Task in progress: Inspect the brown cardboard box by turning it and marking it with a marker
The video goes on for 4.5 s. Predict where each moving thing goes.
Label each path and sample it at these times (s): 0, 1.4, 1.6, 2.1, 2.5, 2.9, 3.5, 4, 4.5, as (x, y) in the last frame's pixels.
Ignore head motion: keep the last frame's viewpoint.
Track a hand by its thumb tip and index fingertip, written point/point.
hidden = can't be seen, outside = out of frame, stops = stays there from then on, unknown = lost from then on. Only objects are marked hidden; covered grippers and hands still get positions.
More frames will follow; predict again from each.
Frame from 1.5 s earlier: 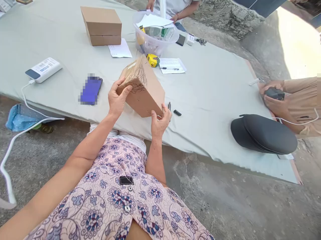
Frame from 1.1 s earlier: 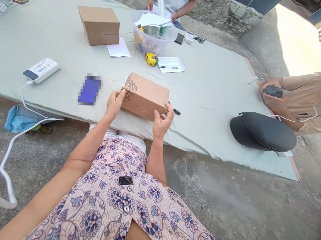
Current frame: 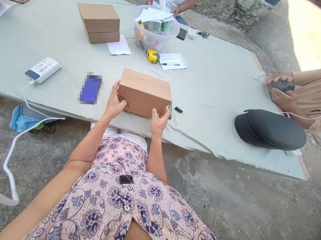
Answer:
brown cardboard box with black scribbles: (144, 93) (147, 92) (148, 91) (143, 94) (149, 89) (143, 90) (147, 92) (145, 91) (144, 95)
left hand: (130, 98)/(121, 83) (142, 110)/(121, 84) (142, 109)/(121, 83) (127, 94)/(118, 88) (129, 100)/(122, 91) (132, 101)/(118, 87) (137, 108)/(123, 93) (128, 101)/(120, 95) (127, 104)/(121, 88)
right hand: (154, 109)/(161, 106) (146, 108)/(162, 108) (147, 108)/(162, 108) (164, 108)/(159, 116) (170, 111)/(160, 108) (157, 109)/(154, 116) (145, 110)/(163, 105) (157, 110)/(158, 107) (161, 109)/(160, 110)

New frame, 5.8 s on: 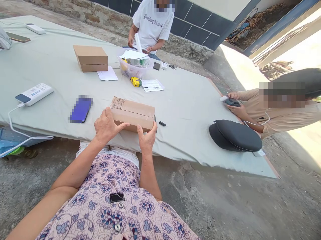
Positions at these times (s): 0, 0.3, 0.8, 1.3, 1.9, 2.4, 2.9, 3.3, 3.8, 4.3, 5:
brown cardboard box with black scribbles: (132, 114) (133, 114) (132, 113) (131, 114) (130, 113) (131, 110) (129, 109) (128, 108) (127, 109) (123, 110) (128, 114)
left hand: (129, 123)/(111, 111) (129, 123)/(110, 110) (122, 121)/(110, 108) (114, 115)/(108, 112) (120, 122)/(111, 107) (127, 123)/(112, 109) (132, 125)/(114, 110) (123, 117)/(108, 105) (111, 115)/(106, 103) (106, 116)/(103, 102) (116, 116)/(109, 103)
right hand: (138, 125)/(152, 120) (137, 124)/(151, 120) (140, 125)/(150, 120) (145, 126)/(148, 123) (143, 126)/(151, 119) (137, 125)/(147, 125) (133, 125)/(145, 125) (141, 125)/(143, 125) (141, 126)/(146, 121) unknown

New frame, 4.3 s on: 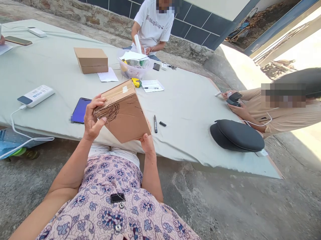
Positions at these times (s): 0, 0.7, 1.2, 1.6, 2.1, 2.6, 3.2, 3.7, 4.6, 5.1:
brown cardboard box with black scribbles: (123, 111) (128, 115) (129, 116) (133, 116) (137, 117) (135, 114) (128, 118) (123, 123) (133, 109) (120, 109)
left hand: (106, 116)/(103, 103) (116, 117)/(109, 104) (118, 118)/(110, 111) (123, 122)/(113, 110) (132, 128)/(117, 112) (128, 124)/(117, 105) (114, 117)/(111, 106) (116, 114)/(104, 108) (130, 125)/(118, 109) (105, 110)/(97, 101)

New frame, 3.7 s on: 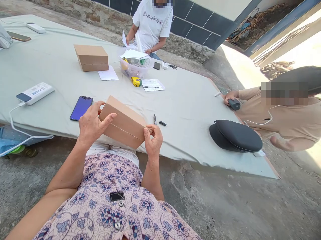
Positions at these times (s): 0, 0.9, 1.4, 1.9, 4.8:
brown cardboard box with black scribbles: (123, 122) (134, 108) (121, 107) (122, 113) (127, 113)
left hand: (116, 113)/(104, 106) (130, 124)/(118, 107) (105, 109)/(97, 99) (93, 108)/(95, 105) (120, 118)/(117, 108)

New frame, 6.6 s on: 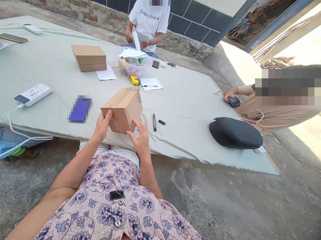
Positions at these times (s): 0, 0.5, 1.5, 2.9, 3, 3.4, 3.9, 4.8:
brown cardboard box with black scribbles: (123, 110) (122, 110) (133, 113) (134, 105) (136, 105) (131, 111) stops
left hand: (111, 110)/(112, 107) (114, 110)/(110, 106) (130, 128)/(119, 105) (117, 123)/(117, 121) (118, 122)/(118, 120) (119, 119)/(117, 119) (116, 126)/(116, 124) (118, 120)/(115, 120)
right hand: (128, 130)/(132, 120) (130, 130)/(133, 120) (142, 131)/(144, 123) (135, 128)/(137, 122) (137, 127)/(139, 122) (136, 127)/(140, 120) (133, 129)/(133, 129) (135, 127)/(137, 128)

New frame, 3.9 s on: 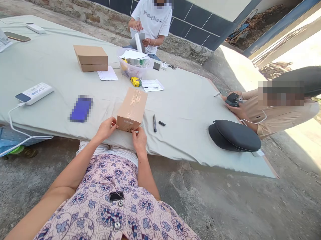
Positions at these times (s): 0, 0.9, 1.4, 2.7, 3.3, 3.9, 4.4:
brown cardboard box with black scribbles: (132, 111) (133, 110) (131, 112) (133, 110) (134, 109) (126, 101) (126, 101)
left hand: (117, 126)/(116, 125) (119, 120)/(116, 120) (125, 124)/(117, 106) (121, 121)/(121, 111) (122, 120)/(121, 111) (113, 119)/(114, 113) (86, 112)/(79, 106)
right hand: (133, 130)/(133, 130) (136, 128)/(137, 129) (140, 127)/(145, 122) (136, 123)/(139, 127) (132, 123)/(137, 126) (127, 126)/(130, 118) (136, 128)/(132, 126)

